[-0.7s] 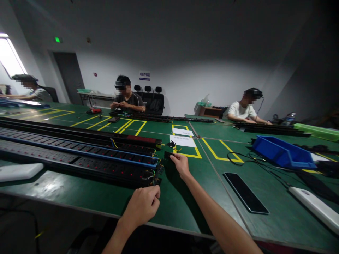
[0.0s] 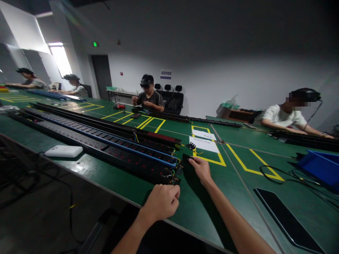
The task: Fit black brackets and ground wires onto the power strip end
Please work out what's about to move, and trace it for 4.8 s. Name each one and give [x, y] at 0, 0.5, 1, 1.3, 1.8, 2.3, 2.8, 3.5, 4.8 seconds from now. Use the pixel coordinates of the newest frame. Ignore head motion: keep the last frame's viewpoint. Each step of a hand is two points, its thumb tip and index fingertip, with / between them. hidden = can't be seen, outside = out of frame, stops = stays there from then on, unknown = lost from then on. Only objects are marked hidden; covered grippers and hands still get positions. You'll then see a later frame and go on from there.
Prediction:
black end bracket: [186, 159] [186, 159] [186, 159] [186, 158] [186, 159] [185, 158] [193, 157] [191, 158] [198, 162]
left hand: [173, 199]/[176, 200] [175, 192]/[179, 191] [174, 149]/[173, 150] stops
right hand: [189, 159]/[188, 157] [189, 158]/[188, 157] [189, 159]/[187, 157] [189, 158]/[188, 157] [189, 158]/[187, 157] [189, 158]/[187, 157] [196, 157]/[194, 157] [196, 162]/[192, 163] [195, 166]/[196, 160]

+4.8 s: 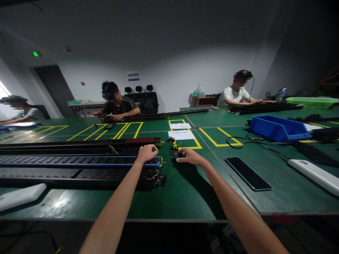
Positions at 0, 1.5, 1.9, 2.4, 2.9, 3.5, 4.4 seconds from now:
yellow-green ground wire: hidden [163, 153] [181, 149] [182, 158] hidden hidden hidden
left hand: [157, 151]/[157, 152] [157, 151]/[157, 152] [157, 151]/[157, 152] [157, 151]/[157, 152] [156, 150]/[156, 151] [156, 150]/[156, 150] [170, 151]/[170, 152]
right hand: [177, 160]/[178, 154] [165, 157]/[165, 159] [184, 156]/[184, 155] [186, 157]/[182, 155] [176, 156]/[173, 156] [176, 157]/[173, 157] [173, 153]/[171, 151]

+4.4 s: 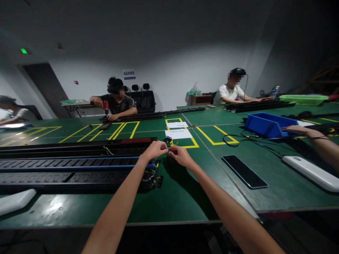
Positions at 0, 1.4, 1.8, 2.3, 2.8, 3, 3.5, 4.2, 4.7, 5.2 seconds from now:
black end bracket: [159, 181] [171, 177] [171, 175] [172, 176] hidden hidden hidden hidden hidden hidden
left hand: [167, 151]/[167, 152] [153, 173]/[156, 175] [154, 171]/[157, 170] [155, 180]/[152, 182] [155, 180]/[154, 182] stops
right hand: [170, 153]/[168, 151] [168, 172]/[167, 171] [167, 169]/[167, 171] [166, 166]/[167, 173] [164, 169]/[165, 174] [164, 168]/[166, 173] [163, 170]/[166, 174] [157, 170]/[161, 175] [156, 174]/[158, 177] [155, 175]/[157, 176]

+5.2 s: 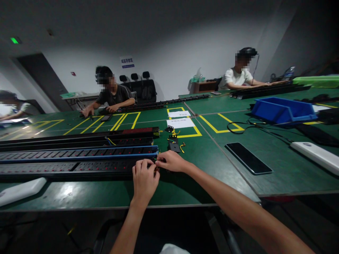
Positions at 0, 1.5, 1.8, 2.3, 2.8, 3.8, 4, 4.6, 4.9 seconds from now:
right hand: [156, 163]/[159, 164] [157, 162]/[156, 160] [157, 162]/[158, 163] [157, 161]/[157, 162] [152, 160]/[151, 159] stops

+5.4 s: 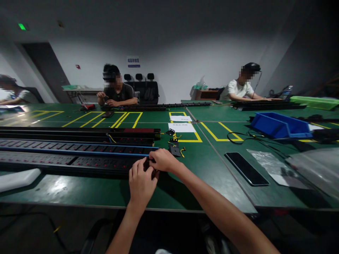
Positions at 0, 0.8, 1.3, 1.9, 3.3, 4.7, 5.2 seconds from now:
black end bracket: hidden [173, 160] [172, 165] [161, 169] stops
right hand: [151, 161]/[152, 160] [166, 157]/[169, 160] [166, 166]/[166, 164] [163, 167]/[159, 164] [159, 176]/[161, 170] [183, 149]/[180, 148] [183, 147]/[182, 147]

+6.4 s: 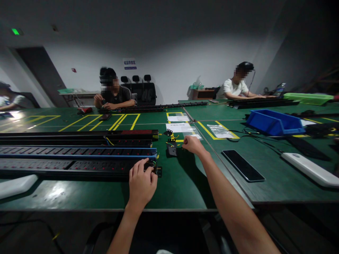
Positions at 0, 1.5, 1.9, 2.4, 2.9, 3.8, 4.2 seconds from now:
yellow-green ground wire: [179, 146] [154, 150] [154, 150] [160, 144] [157, 143] [157, 145] [156, 146]
left hand: [151, 172]/[154, 170] [151, 173]/[154, 171] [151, 173]/[154, 171] [151, 172]/[154, 171] [151, 172]/[154, 171] [153, 143]/[154, 142] [154, 145]/[155, 147]
right hand: [185, 145]/[184, 144] [159, 150]/[159, 151] [160, 150]/[158, 150] [162, 141]/[160, 142] [160, 144]/[159, 143] [161, 146]/[159, 146] [159, 147]/[158, 147]

